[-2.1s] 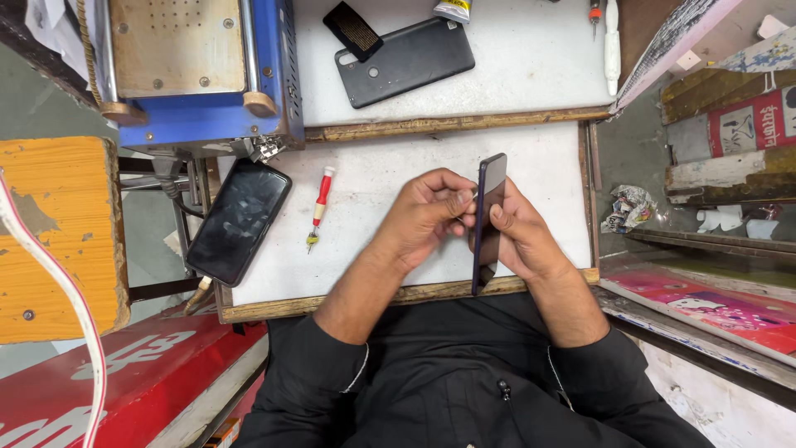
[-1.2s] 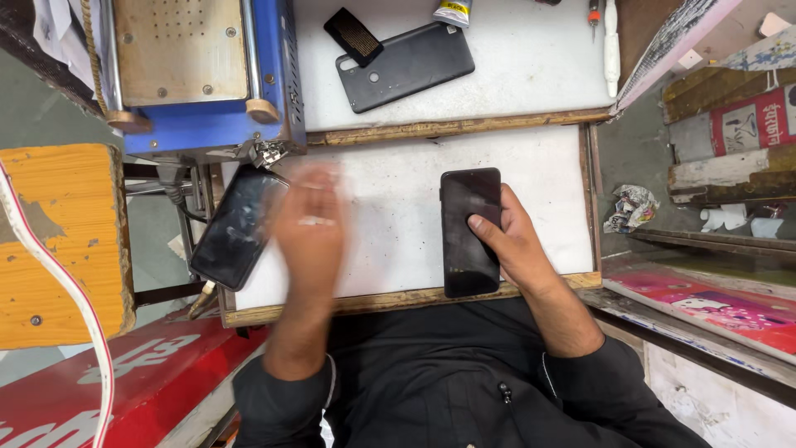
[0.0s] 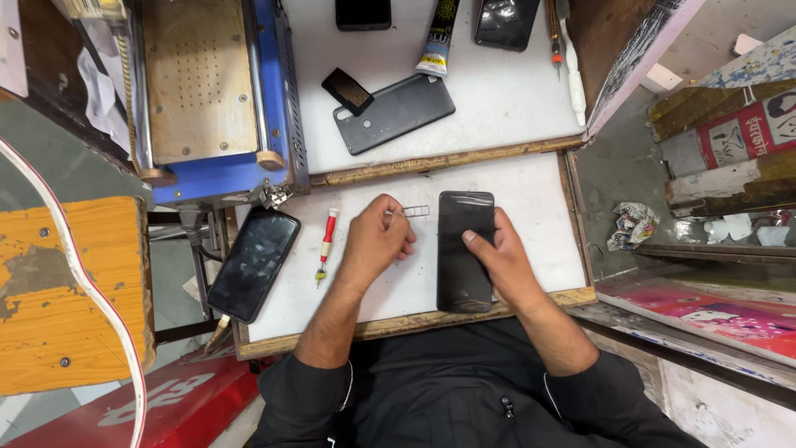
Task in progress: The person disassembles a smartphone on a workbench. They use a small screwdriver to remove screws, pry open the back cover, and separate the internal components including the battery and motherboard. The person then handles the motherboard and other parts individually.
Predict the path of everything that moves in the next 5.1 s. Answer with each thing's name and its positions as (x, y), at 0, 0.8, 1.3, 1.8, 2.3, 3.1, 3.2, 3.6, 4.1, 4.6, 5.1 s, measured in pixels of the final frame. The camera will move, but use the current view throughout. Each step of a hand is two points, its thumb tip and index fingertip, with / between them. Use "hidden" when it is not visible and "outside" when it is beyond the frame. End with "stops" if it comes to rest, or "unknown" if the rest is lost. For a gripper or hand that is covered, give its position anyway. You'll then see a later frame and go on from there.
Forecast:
dark smartphone body: (465, 251) (475, 238) (477, 234) (474, 243) (414, 243) (412, 227) (412, 229) (416, 228) (421, 229) (426, 234) (439, 236)
small red and cream screwdriver: (326, 246) (326, 246) (326, 246) (316, 215) stops
left hand: (405, 215)/(407, 222) (449, 363)/(443, 343) (368, 317)/(355, 289) (331, 234)/(321, 226) (398, 232)/(370, 195) (425, 233)/(369, 181) (424, 230)/(369, 178) (432, 242)/(378, 183) (441, 255)/(390, 183) (455, 253)/(415, 200) (449, 255)/(406, 203)
right hand: (466, 235)/(466, 213) (487, 232)/(486, 205) (492, 226)/(487, 199) (490, 242)/(483, 227) (438, 286)/(438, 254) (462, 267)/(448, 241) (460, 268)/(447, 242) (461, 263)/(447, 229) (450, 242)/(439, 210) (454, 227)/(447, 211) (479, 254)/(459, 224)

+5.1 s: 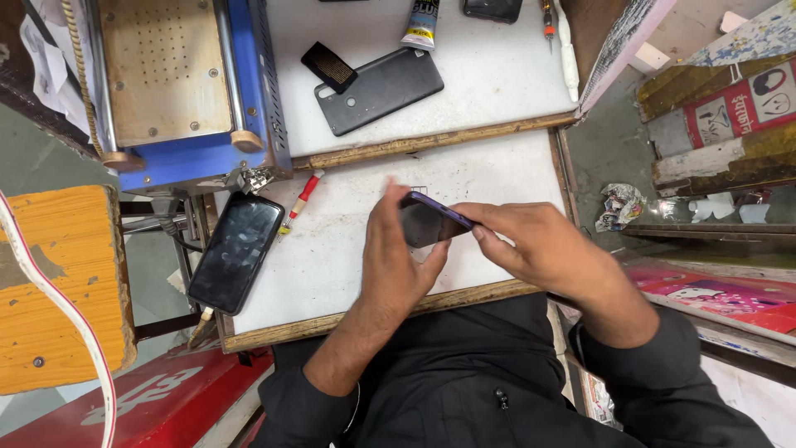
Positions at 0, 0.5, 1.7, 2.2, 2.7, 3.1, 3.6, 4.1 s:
dark smartphone body: (433, 219) (463, 238) (402, 227) (425, 231) (420, 224) (421, 218) (432, 225) (425, 229)
left hand: (443, 239)/(397, 185) (460, 250)/(450, 209) (387, 217)/(351, 194) (421, 232)/(381, 196) (431, 247)/(404, 199) (455, 250)/(415, 188) (457, 245)/(383, 192) (420, 244)/(385, 194)
right hand: (475, 237)/(454, 206) (511, 266)/(465, 217) (467, 255)/(448, 230) (489, 253)/(440, 222) (454, 240)/(417, 204) (455, 227)/(431, 201) (475, 238)/(455, 207) (477, 242)/(449, 214)

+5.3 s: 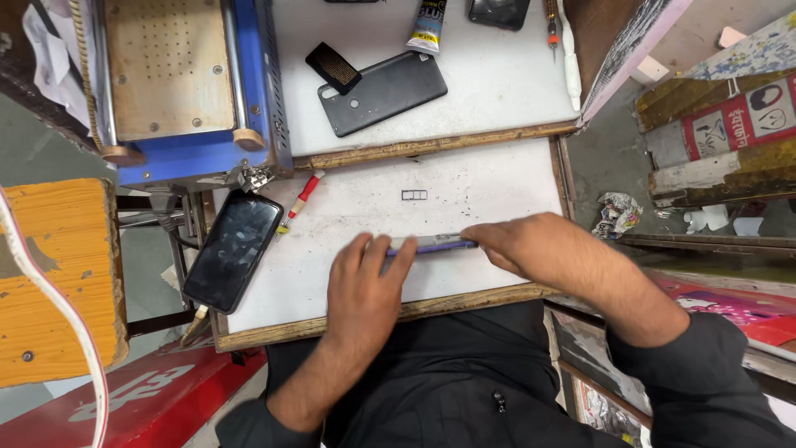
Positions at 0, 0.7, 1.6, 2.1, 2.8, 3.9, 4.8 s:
dark smartphone body: (430, 244) (414, 263) (415, 267) (409, 263) (409, 260) (414, 231) (428, 240)
purple phone back housing with silver lining: (430, 246) (414, 261) (387, 202) (341, 222) (355, 220) (342, 217) (342, 217)
white and yellow phone battery: hidden hidden (400, 265) (400, 265) (400, 265) (409, 242) (436, 252)
phone motherboard: hidden hidden (444, 251) (444, 251) (444, 251) (428, 203) (407, 212)
left hand: (388, 269)/(409, 238) (401, 298)/(404, 268) (343, 221)/(344, 211) (295, 235)/(282, 216) (306, 233)/(306, 219) (427, 263)/(392, 234) (441, 348)/(445, 321)
right hand: (491, 254)/(467, 232) (462, 301)/(446, 235) (471, 297)/(467, 238) (463, 279)/(455, 240) (462, 277)/(469, 236) (456, 256)/(457, 224) (437, 241)/(443, 207)

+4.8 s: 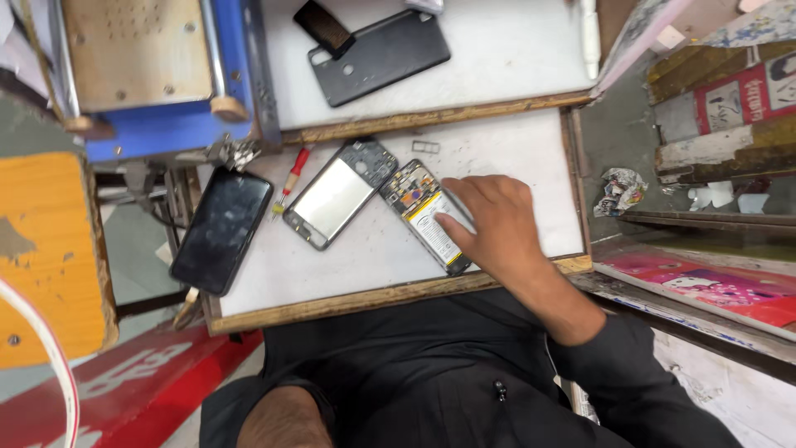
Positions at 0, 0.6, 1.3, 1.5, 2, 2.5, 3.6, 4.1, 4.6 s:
white and yellow phone battery: (438, 229) (433, 230) (439, 230) (444, 229) (454, 236) (455, 241) (258, 263) (286, 253) (289, 256)
left hand: (444, 328)/(449, 301) (442, 328)/(444, 304) (421, 293)/(421, 270) (415, 247)/(398, 207) (435, 237)/(432, 223) (435, 238)/(433, 226) (233, 246)/(229, 229) (267, 243)/(246, 225) (254, 257)/(206, 229)
right hand: (439, 218)/(445, 181) (431, 196)/(435, 177) (441, 191)/(445, 186) (455, 191)/(458, 189) (481, 195)/(474, 197) (482, 198)/(476, 201) (495, 193)/(485, 186) outside/(588, 408) (479, 275)/(492, 210)

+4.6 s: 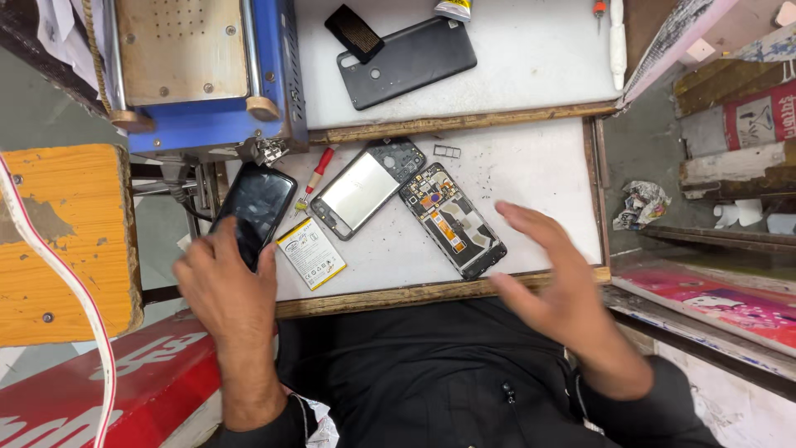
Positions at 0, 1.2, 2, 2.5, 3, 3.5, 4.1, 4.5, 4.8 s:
left hand: (273, 250)/(229, 221) (403, 237)/(394, 212) (406, 233)/(395, 208) (414, 232)/(397, 204) (428, 241)/(396, 202) (428, 242)/(398, 202) (430, 240)/(399, 197) (428, 239)/(397, 199) (424, 238)/(402, 203)
right hand: (494, 279)/(511, 216) (437, 236)/(433, 223) (443, 231)/(443, 224) (468, 233)/(462, 221) (463, 227)/(447, 206) (463, 224)/(450, 207) (513, 188)/(486, 166) (471, 204)/(465, 174) (454, 215)/(442, 194)

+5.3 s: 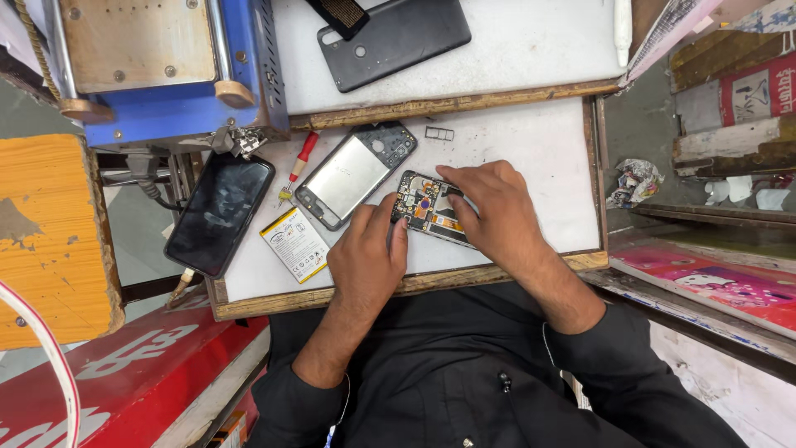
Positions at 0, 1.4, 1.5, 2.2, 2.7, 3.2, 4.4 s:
dark smartphone body: (448, 210) (449, 213) (450, 213) (451, 216) (453, 214) (476, 192) (490, 172)
phone motherboard: (417, 200) (420, 202) (421, 201) (422, 202) (391, 198) (391, 214) (442, 195)
left hand: (404, 223)/(392, 195) (408, 218)/(394, 191) (411, 218)/(395, 191) (427, 210)/(417, 184) (393, 203)/(385, 187) (393, 222)/(385, 198) (413, 203)/(407, 185)
right hand: (452, 199)/(442, 170) (450, 187)/(451, 182) (449, 187)/(450, 182) (449, 199)/(456, 193) (465, 198)/(469, 170) (491, 232)/(503, 177) (464, 204)/(464, 164)

